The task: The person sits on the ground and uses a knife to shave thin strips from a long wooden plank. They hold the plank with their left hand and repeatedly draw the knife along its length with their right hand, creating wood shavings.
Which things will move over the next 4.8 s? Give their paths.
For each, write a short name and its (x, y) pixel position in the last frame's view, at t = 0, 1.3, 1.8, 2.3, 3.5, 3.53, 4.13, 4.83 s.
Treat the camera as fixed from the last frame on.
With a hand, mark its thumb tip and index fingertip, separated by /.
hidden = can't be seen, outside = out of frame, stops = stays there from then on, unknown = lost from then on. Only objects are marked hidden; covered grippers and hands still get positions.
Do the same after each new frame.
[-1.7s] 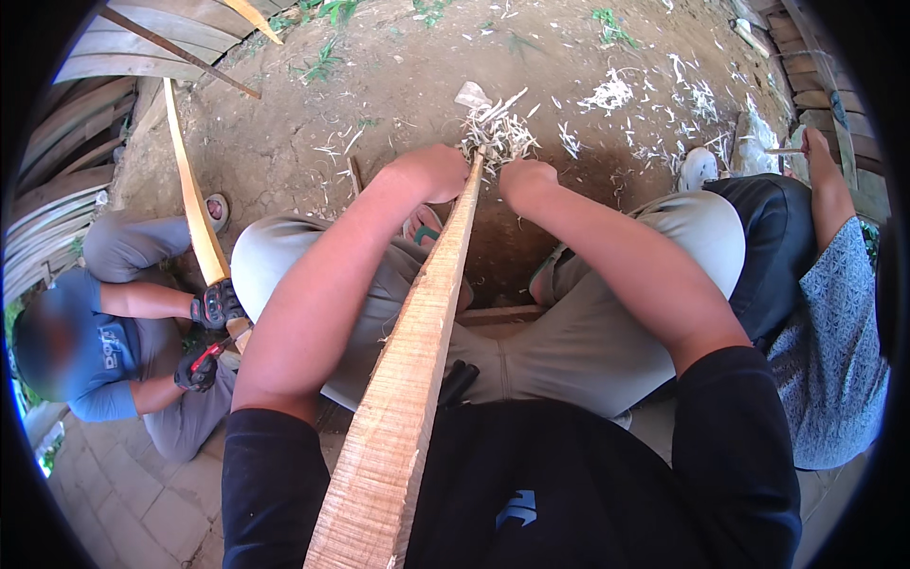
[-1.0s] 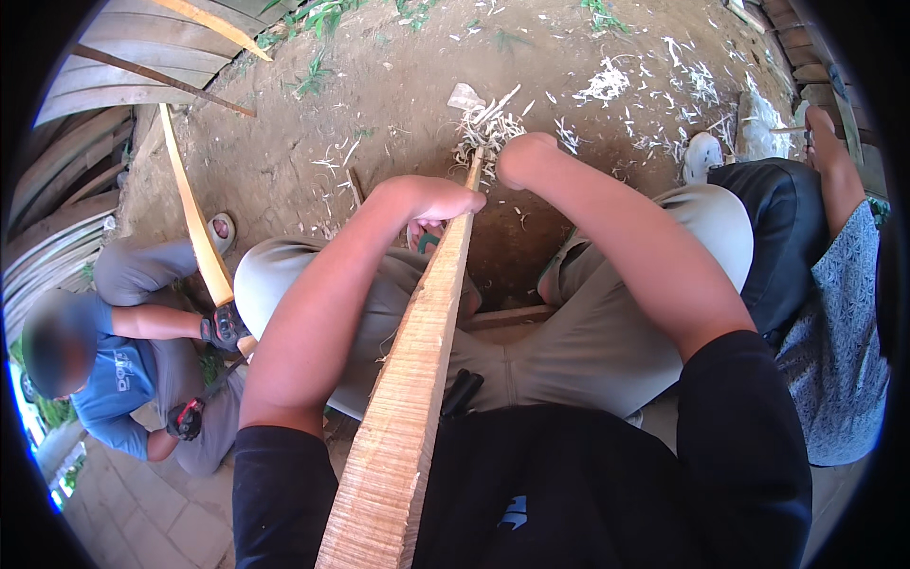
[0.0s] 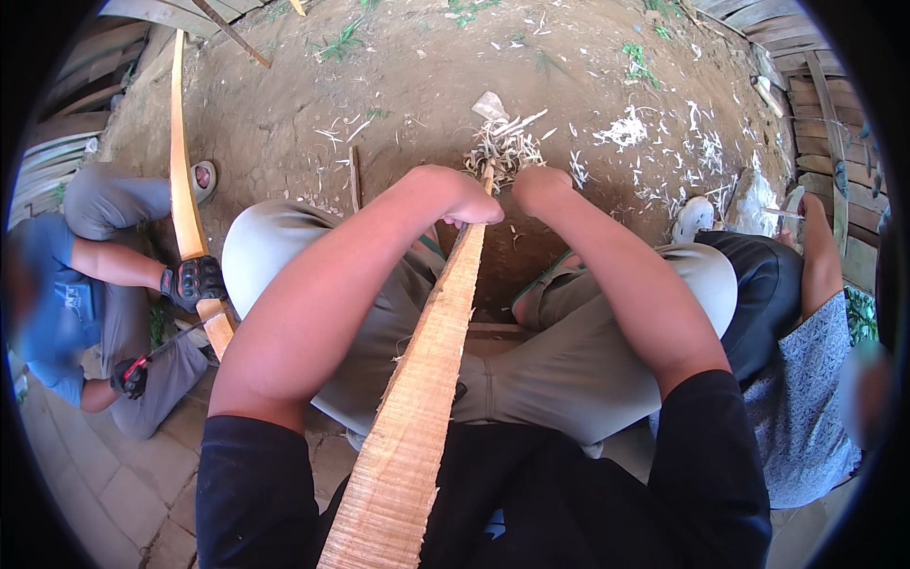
long tapered wooden plank: (431, 358) (422, 356) (417, 359) (404, 350) (420, 360) (420, 360) (430, 363) (392, 354)
right hand: (533, 200)/(532, 196) (524, 209)/(524, 208) (520, 218)/(518, 211) (523, 210)/(522, 201) (532, 198)/(529, 194) (531, 197)/(528, 194) (533, 206)/(531, 196) (520, 211)/(521, 201)

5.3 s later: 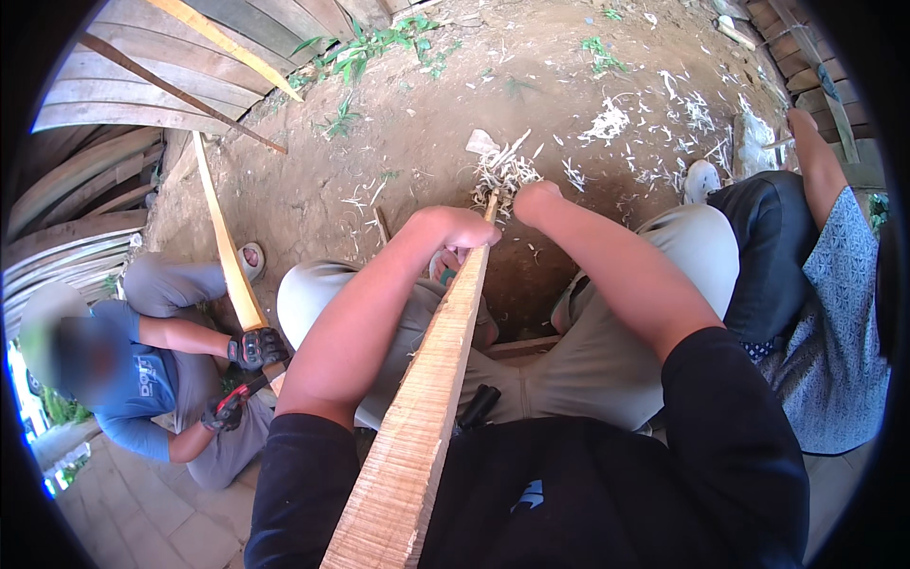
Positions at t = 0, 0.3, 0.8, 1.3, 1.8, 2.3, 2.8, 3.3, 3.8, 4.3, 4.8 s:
long tapered wooden plank: (435, 373) (444, 372) (451, 374) (452, 372) (468, 375) (459, 372) (453, 374) (451, 371) (445, 371) (434, 369) (442, 362)
dark-bladed knife: hidden hidden hidden hidden hidden hidden (508, 196) (512, 189) (531, 183) (536, 174) (520, 193)
right hand: (535, 220)/(531, 215) (536, 219)/(534, 217) (538, 230)/(539, 224) (532, 217)/(532, 216) (539, 256)/(537, 252) (543, 198)/(545, 192) (535, 197)/(537, 192) (542, 187)/(542, 184) (556, 188)/(564, 188) (579, 183)/(572, 184) (552, 197)/(547, 195)

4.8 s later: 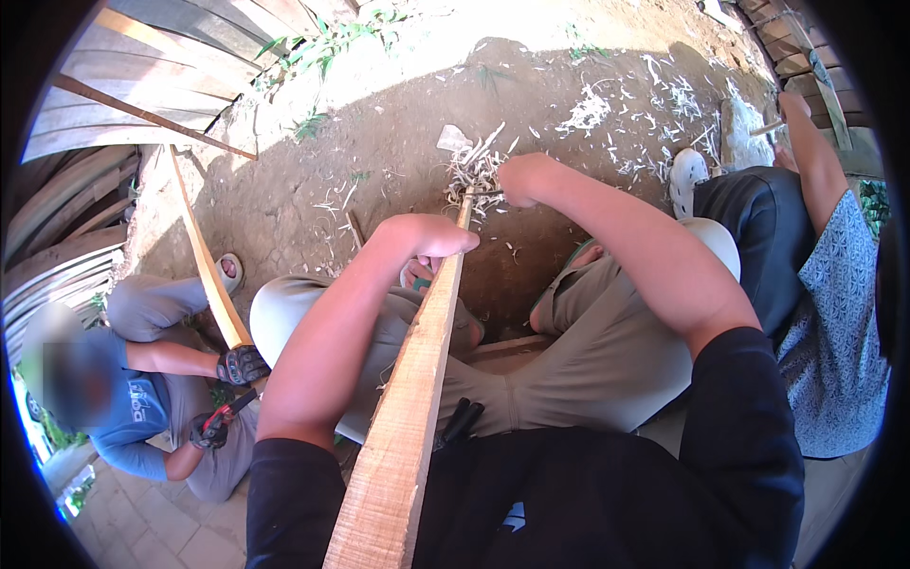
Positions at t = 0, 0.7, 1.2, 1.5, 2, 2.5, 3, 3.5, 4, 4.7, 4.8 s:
long tapered wooden plank: (419, 376) (420, 369) (438, 372) (432, 369) (434, 375) (439, 372) (414, 370) (418, 369) (421, 370) stops
right hand: (526, 196)/(521, 192) (510, 188)/(506, 184) (498, 206)/(495, 203) (520, 221)/(515, 209) (522, 198)/(514, 186) (507, 214)/(502, 213) (503, 218)/(499, 214) (503, 183)/(498, 180) (489, 204)/(482, 201) (506, 218)/(500, 216) (505, 218)/(499, 217)

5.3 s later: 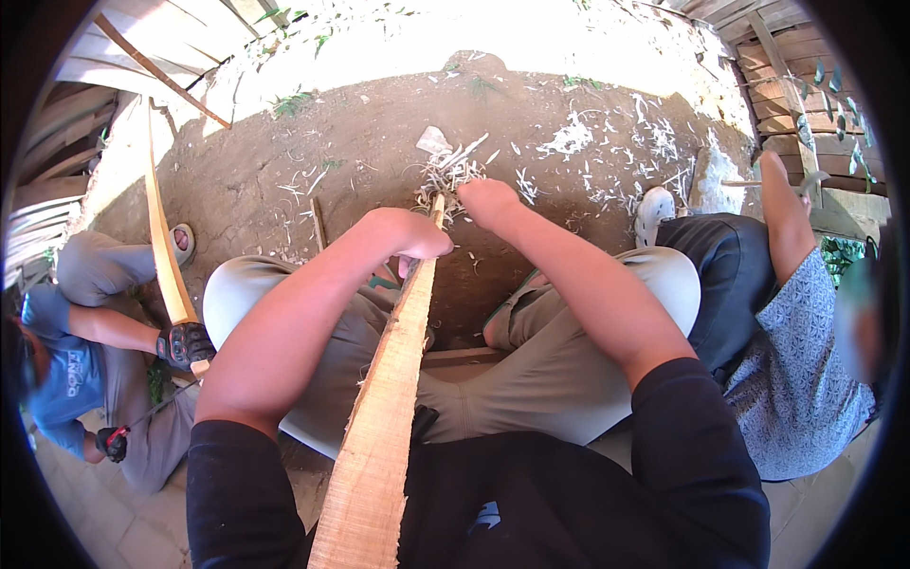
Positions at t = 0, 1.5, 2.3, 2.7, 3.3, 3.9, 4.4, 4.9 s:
right hand: (477, 204)/(473, 203) (470, 206)/(467, 204) (493, 198)/(490, 194) (484, 185)/(484, 183) (492, 202)/(495, 212) (481, 206)/(485, 205) (485, 205)/(487, 201) (481, 229)/(479, 217)

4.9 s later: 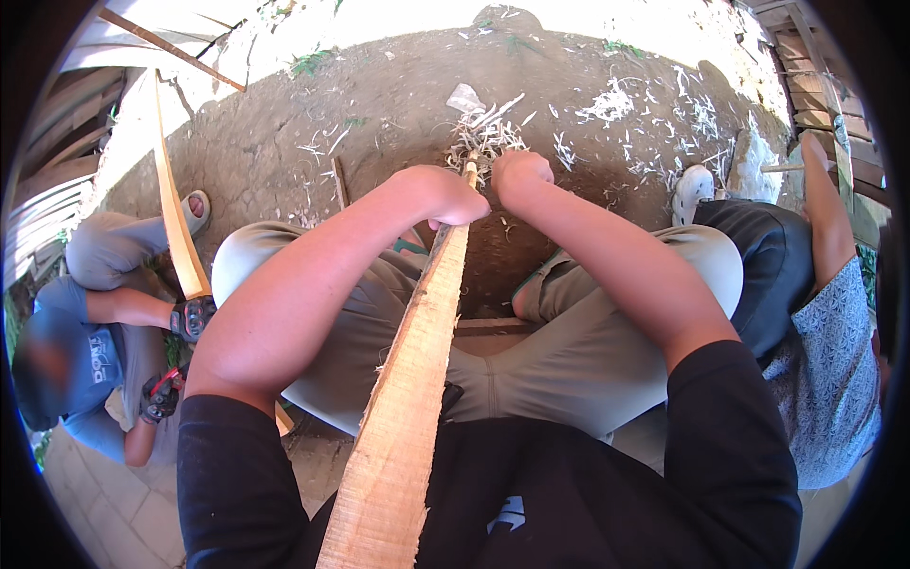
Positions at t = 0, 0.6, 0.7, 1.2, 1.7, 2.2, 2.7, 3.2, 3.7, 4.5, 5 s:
right hand: (515, 194)/(514, 181) (514, 168)/(515, 165) (518, 168)/(518, 164) (521, 197)/(518, 187) (513, 195)/(514, 182) (511, 176)/(512, 171) (499, 163)/(512, 170) (498, 162)/(512, 168) (497, 161)/(511, 167) (510, 162)/(517, 164) (525, 172)/(524, 171)

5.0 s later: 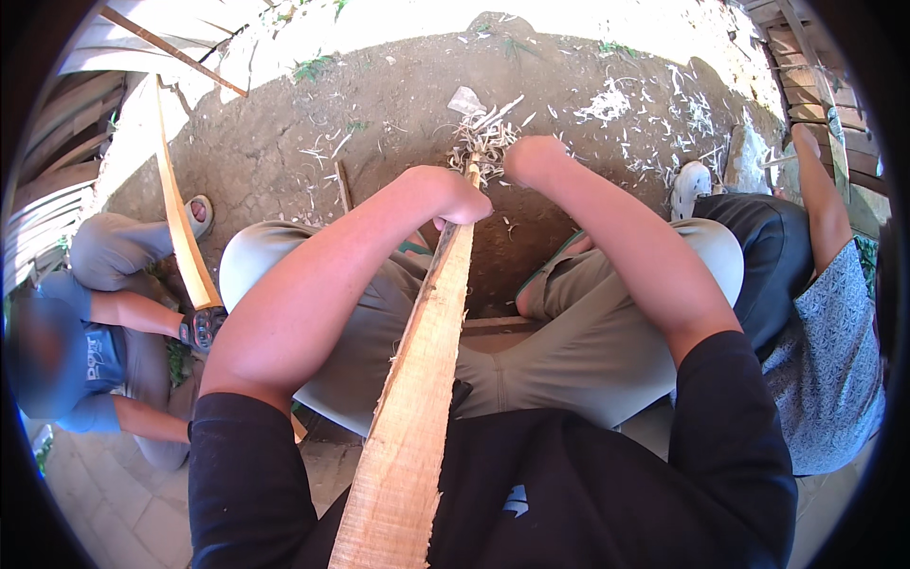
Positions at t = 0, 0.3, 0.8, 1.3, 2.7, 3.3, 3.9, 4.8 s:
long tapered wooden plank: (428, 354) (431, 352) (436, 350) (440, 351) (400, 335) (394, 346) stops
right hand: (526, 172)/(525, 171) (520, 184)/(517, 176) (520, 197)/(520, 185) (520, 176)/(522, 171) (507, 201)/(510, 195) (497, 185)/(497, 181) stops

